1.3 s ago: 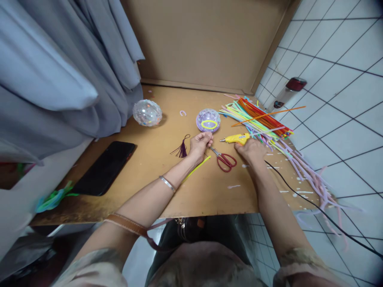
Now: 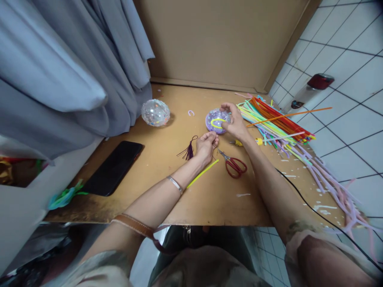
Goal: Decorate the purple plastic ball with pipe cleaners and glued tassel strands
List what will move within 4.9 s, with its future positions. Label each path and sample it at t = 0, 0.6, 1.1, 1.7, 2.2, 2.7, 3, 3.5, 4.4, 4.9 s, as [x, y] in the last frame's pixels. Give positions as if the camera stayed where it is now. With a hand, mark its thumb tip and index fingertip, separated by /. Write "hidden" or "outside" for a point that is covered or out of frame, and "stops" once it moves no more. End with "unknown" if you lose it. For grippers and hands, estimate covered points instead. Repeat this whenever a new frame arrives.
left hand: [218, 132]/[215, 134] [217, 129]/[215, 131] [217, 127]/[215, 131] [216, 129]/[216, 132] [217, 128]/[216, 131] [216, 128]/[216, 131] [216, 128]/[215, 130] [209, 127]/[215, 129] [211, 131]/[214, 130] [214, 129]/[216, 136]

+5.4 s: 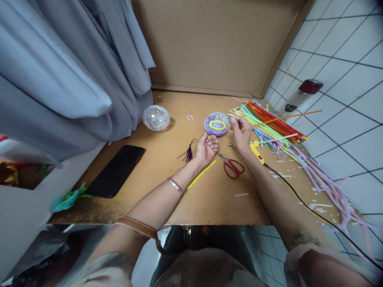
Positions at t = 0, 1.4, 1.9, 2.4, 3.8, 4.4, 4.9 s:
left hand: [207, 131]/[214, 138] [206, 127]/[213, 137] [208, 129]/[214, 138] [221, 137]/[224, 140] [225, 144]/[225, 147] [225, 144]/[226, 145] [223, 141]/[223, 145]
right hand: [231, 117]/[230, 125] [224, 151]/[222, 154] [219, 154]/[217, 157] [226, 141]/[227, 143] stops

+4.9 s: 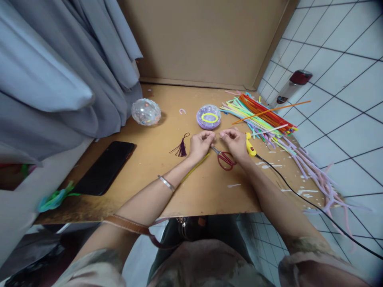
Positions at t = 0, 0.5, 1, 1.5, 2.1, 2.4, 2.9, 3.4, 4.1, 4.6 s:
yellow hot glue gun: [249, 142] [249, 142] [249, 142] [235, 136] [241, 126] stops
right hand: [220, 133]/[219, 136] [217, 133]/[219, 134] [217, 133]/[219, 133] [236, 133]/[246, 135] [238, 133]/[247, 130] [238, 130]/[245, 126] [241, 131]/[246, 127] stops

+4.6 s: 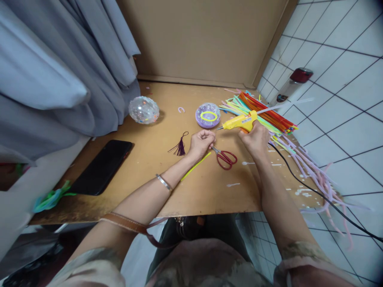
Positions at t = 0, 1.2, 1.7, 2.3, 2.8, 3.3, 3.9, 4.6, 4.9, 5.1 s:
yellow hot glue gun: [241, 122] [241, 129] [239, 133] [248, 136] stops
left hand: [213, 138]/[214, 137] [214, 131]/[212, 134] [209, 127]/[207, 129] [208, 128]/[207, 130] [208, 127]/[207, 128] [207, 127]/[207, 128] [208, 127]/[206, 128] [210, 130]/[208, 129] [212, 133]/[209, 132] [212, 133]/[210, 134]
right hand: [241, 131]/[245, 126] [238, 135]/[244, 135] [237, 135]/[245, 131] [211, 103]/[212, 97] [205, 106]/[209, 100] [204, 111]/[209, 100] [201, 119]/[208, 98] [202, 117]/[208, 97] [203, 115]/[209, 96] [208, 109]/[214, 95]

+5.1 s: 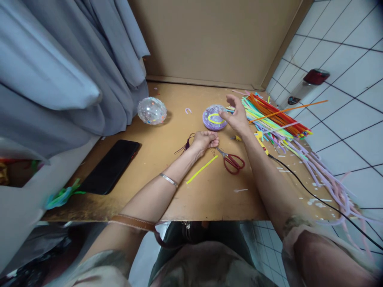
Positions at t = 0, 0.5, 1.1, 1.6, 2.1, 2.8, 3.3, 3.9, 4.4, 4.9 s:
left hand: [219, 136]/[217, 136] [216, 138]/[216, 139] [201, 127]/[201, 130] [208, 136]/[212, 138] [206, 143]/[211, 147] [206, 141]/[213, 144] [213, 139]/[219, 139] [221, 142]/[223, 143] [220, 139]/[220, 142] [224, 134]/[219, 140]
right hand: [216, 112]/[222, 97] [235, 125]/[234, 120] [224, 136]/[220, 137] [225, 136]/[219, 135] [229, 136]/[224, 137] [225, 147]/[224, 150] [225, 141]/[222, 144] [227, 142]/[224, 145] [227, 136]/[225, 140] [224, 135]/[222, 138]

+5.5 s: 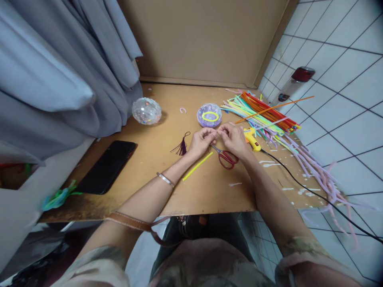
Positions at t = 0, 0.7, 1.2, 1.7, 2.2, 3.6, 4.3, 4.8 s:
yellow hot glue gun: [251, 138] [251, 138] [251, 138] [251, 138] [251, 138] [251, 138] [242, 135] [239, 125]
right hand: [219, 132]/[217, 135] [219, 132]/[216, 135] [219, 131]/[217, 135] [222, 129]/[220, 127] [219, 130]/[217, 134] [229, 124]/[227, 129] [241, 140]/[249, 138] [237, 133]/[241, 131]

